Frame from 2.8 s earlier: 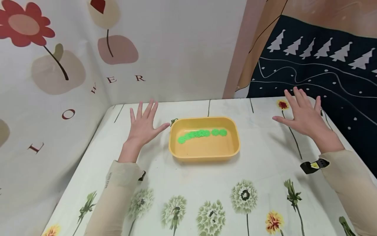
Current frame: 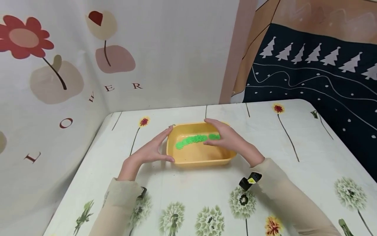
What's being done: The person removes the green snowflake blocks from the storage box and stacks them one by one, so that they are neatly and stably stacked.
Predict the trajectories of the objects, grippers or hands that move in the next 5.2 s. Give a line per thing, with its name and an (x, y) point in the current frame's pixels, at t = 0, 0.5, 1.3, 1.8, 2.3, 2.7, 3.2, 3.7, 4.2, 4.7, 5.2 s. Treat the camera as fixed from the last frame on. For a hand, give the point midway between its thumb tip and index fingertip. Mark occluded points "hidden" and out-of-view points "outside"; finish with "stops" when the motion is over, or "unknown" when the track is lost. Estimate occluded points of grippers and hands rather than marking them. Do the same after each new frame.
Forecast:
green snowflake block: (199, 138) (199, 138) (199, 146) (197, 152) (197, 153) (196, 153) (195, 152) (206, 141) (226, 137) (241, 135) (245, 135)
right hand: (199, 131) (191, 138) (192, 148) (193, 154) (192, 154) (190, 154) (190, 150) (203, 139) (224, 134) (239, 131) (243, 132)

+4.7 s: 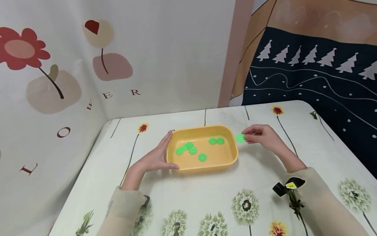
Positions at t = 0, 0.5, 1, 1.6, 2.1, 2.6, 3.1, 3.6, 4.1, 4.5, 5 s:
green snowflake block: (241, 138) (245, 138) (248, 143) (249, 147) (249, 147) (249, 147) (251, 145) (251, 148) stops
right hand: (239, 135) (243, 136) (246, 141) (246, 145) (246, 148) (245, 147) (247, 144) (247, 146) (247, 147) (247, 143) (247, 138)

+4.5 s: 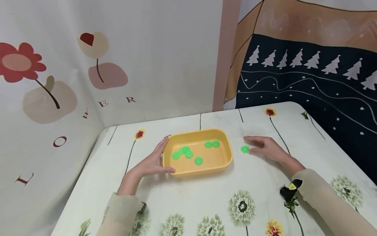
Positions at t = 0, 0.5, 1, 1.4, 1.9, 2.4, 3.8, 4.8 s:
right hand: (241, 144) (241, 140) (235, 134) (221, 135) (197, 145) (188, 152) (191, 165) (190, 165)

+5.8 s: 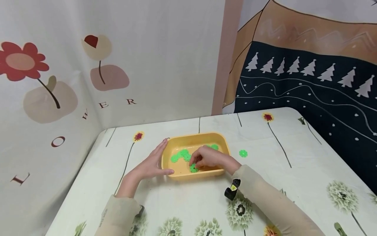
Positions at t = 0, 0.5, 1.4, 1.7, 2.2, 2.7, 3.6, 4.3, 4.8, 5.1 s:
green snowflake block: (194, 168) (191, 163) (219, 136) (234, 138) (243, 149) (243, 152) stops
right hand: (187, 168) (186, 161) (215, 133) (231, 135) (241, 145) (240, 148) stops

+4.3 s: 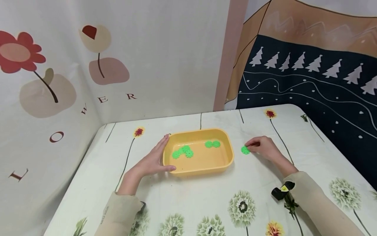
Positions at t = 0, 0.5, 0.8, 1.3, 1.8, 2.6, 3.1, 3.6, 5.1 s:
right hand: (242, 147) (241, 147) (242, 147) (242, 147) (242, 142) (238, 135) (231, 133) (209, 134) (182, 152)

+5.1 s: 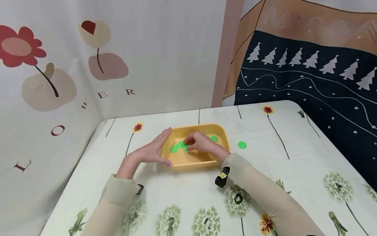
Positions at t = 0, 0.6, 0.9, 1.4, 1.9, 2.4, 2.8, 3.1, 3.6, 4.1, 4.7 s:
green snowflake block: (186, 148) (187, 150) (187, 151) (187, 152) (186, 152) (184, 153) (189, 145) (193, 141) (201, 138) (211, 132) (226, 131)
right hand: (180, 147) (181, 151) (181, 152) (180, 154) (179, 153) (180, 150) (185, 143) (190, 139) (198, 136) (209, 129) (224, 128)

